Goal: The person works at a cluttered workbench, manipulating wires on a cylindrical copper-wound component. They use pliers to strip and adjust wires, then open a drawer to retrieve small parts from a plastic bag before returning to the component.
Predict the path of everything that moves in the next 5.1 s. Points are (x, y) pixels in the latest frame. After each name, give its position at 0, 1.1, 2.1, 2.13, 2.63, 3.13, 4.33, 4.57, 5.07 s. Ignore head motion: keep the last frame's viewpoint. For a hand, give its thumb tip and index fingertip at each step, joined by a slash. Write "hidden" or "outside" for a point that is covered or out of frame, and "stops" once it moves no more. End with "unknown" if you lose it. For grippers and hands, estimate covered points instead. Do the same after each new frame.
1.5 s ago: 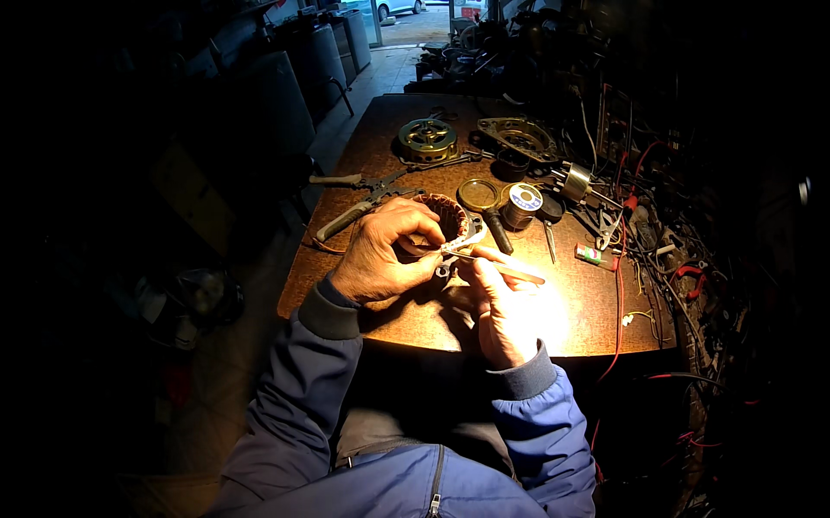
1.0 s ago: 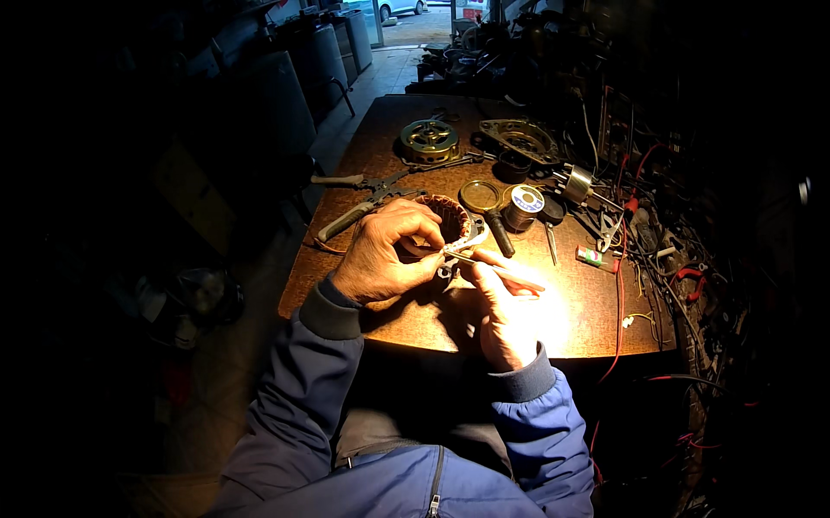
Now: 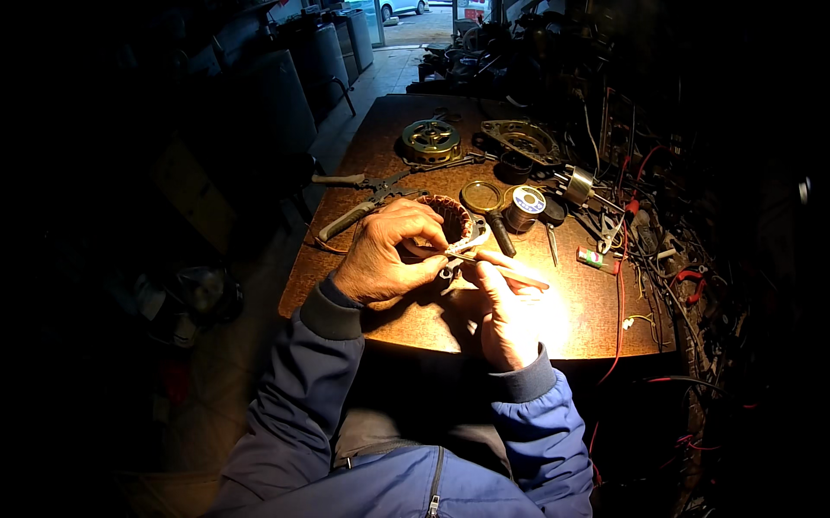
right hand: (479, 269)/(476, 253) (479, 270)/(480, 256) (473, 276)/(476, 259) (473, 275)/(476, 259) (477, 274)/(479, 258) (470, 277)/(473, 258) (492, 257)/(480, 251) stops

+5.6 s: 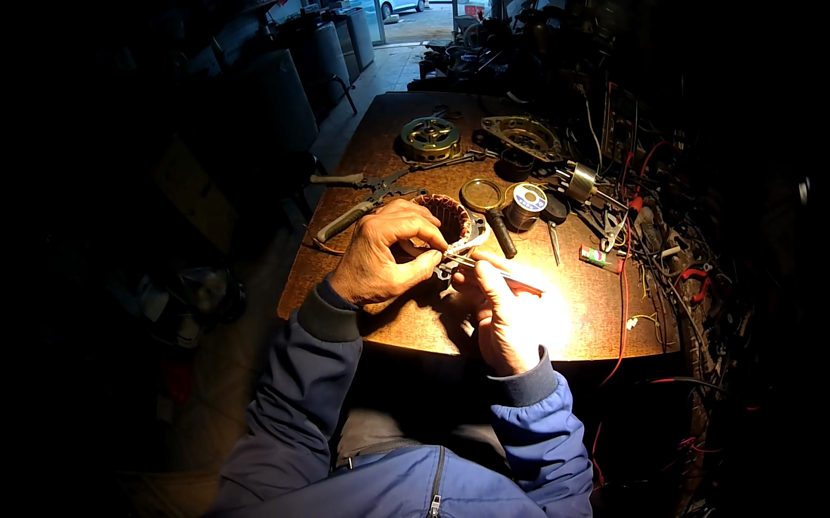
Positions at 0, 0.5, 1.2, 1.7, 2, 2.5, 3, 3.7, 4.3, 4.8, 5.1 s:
metal tweezers: (498, 273) (497, 273) (498, 269) (503, 272) (504, 276) (503, 277) (503, 279) (492, 290) (501, 292) (512, 273) (498, 279)
right hand: (481, 267)/(475, 254) (487, 266)/(477, 252) (484, 259)/(471, 252) (490, 260)/(477, 253) (487, 266)/(477, 258) (484, 270)/(475, 261) (482, 271)/(479, 258) (470, 281)/(470, 264) (476, 280)/(477, 264) (486, 273)/(484, 250) (472, 279)/(473, 261)

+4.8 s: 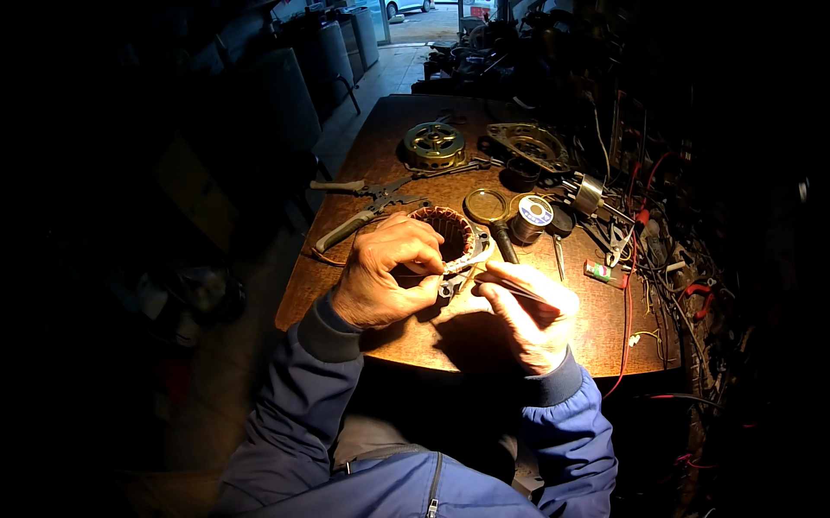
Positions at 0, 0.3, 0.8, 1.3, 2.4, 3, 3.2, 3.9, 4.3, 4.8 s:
metal tweezers: (516, 290) (502, 296) (498, 292) (502, 266) (494, 269) (488, 274) (489, 273) (490, 274) (485, 274) (481, 274)
left hand: (432, 275)/(434, 271) (432, 274)/(434, 270) (433, 276)/(437, 269) (433, 274)/(437, 270) (432, 275)/(440, 256) (416, 282)/(419, 257) (417, 276)/(421, 259) (438, 245)/(438, 228) (352, 221)/(364, 220) (430, 250)/(435, 239)
right hand: (489, 290)/(489, 265) (475, 296)/(476, 278) (473, 296)/(470, 275) (487, 268)/(478, 260) (478, 270)/(467, 266) (493, 263)/(473, 262) stops

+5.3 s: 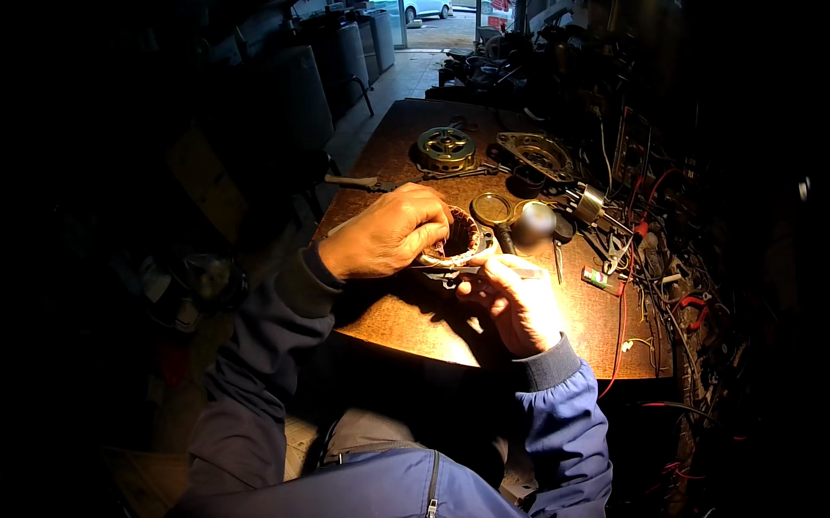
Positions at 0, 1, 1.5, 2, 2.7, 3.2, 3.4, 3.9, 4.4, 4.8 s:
left hand: (445, 234)/(439, 236) (434, 255)/(438, 246) (426, 277)/(428, 251) (424, 257)/(420, 243) (440, 239)/(443, 234) (434, 233)/(447, 207) (410, 233)/(421, 208) (361, 284)/(363, 259) (393, 300)/(385, 284) (422, 278)/(414, 260)

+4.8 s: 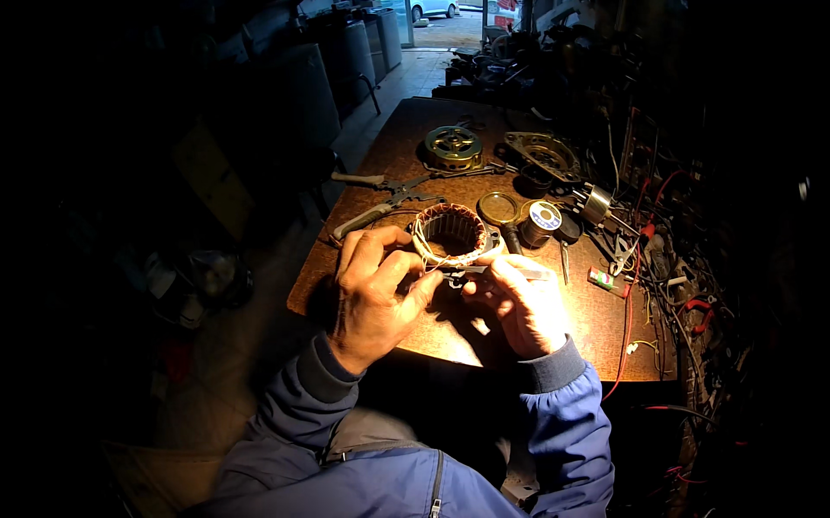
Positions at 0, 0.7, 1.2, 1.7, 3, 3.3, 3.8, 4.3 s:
metal tweezers: (492, 271) (491, 270) (492, 271) (509, 281) (503, 299) (512, 275) (510, 269) (507, 279)
left hand: (427, 277)/(420, 259) (439, 285)/(442, 274) (446, 289)/(448, 278) (448, 284)/(447, 258) (449, 269)/(460, 258) (449, 268)/(450, 256) (452, 267)/(447, 259) (444, 272)/(443, 254)
right hand: (500, 264)/(484, 260) (500, 263)/(483, 259) (499, 267)/(481, 260) (493, 281)/(481, 267) (486, 287)/(481, 273) (501, 273)/(489, 262) (496, 266)/(483, 256) (495, 277)/(479, 267)

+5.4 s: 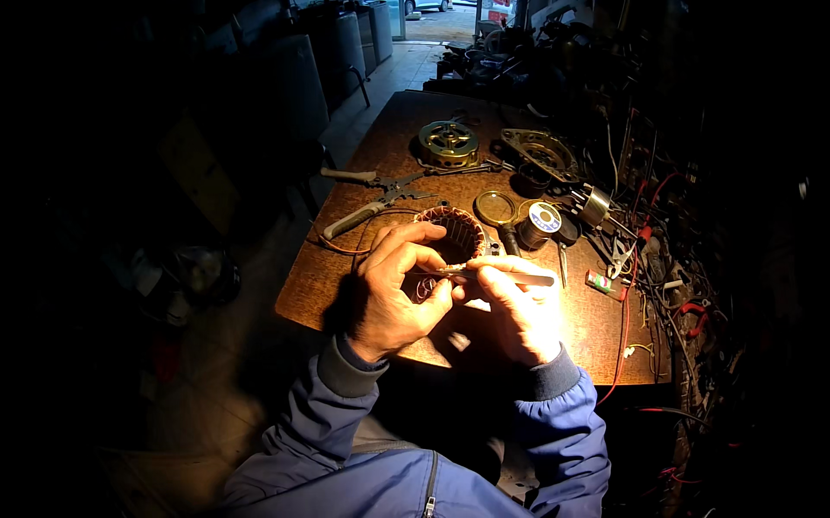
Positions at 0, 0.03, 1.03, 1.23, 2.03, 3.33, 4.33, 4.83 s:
copper-wound motor stator: (450, 241) (450, 241) (451, 243) (451, 243) (451, 242) (443, 242) (464, 255) (467, 256)
metal tweezers: (501, 276) (500, 276) (505, 292) (499, 294) (501, 294) (500, 272) (526, 252) (524, 253)
left hand: (442, 280)/(437, 267) (443, 280)/(438, 267) (431, 278)/(431, 271) (433, 278)/(431, 271) (433, 277)/(431, 271) (387, 256)/(389, 231) (443, 298)/(445, 282) (442, 294)/(452, 286)
right hand: (486, 274)/(472, 264) (486, 274)/(472, 264) (482, 288)/(472, 273) (474, 288)/(466, 273) (471, 290)/(465, 272) (480, 267)/(473, 248) (524, 245)/(509, 235) (522, 246)/(507, 236)

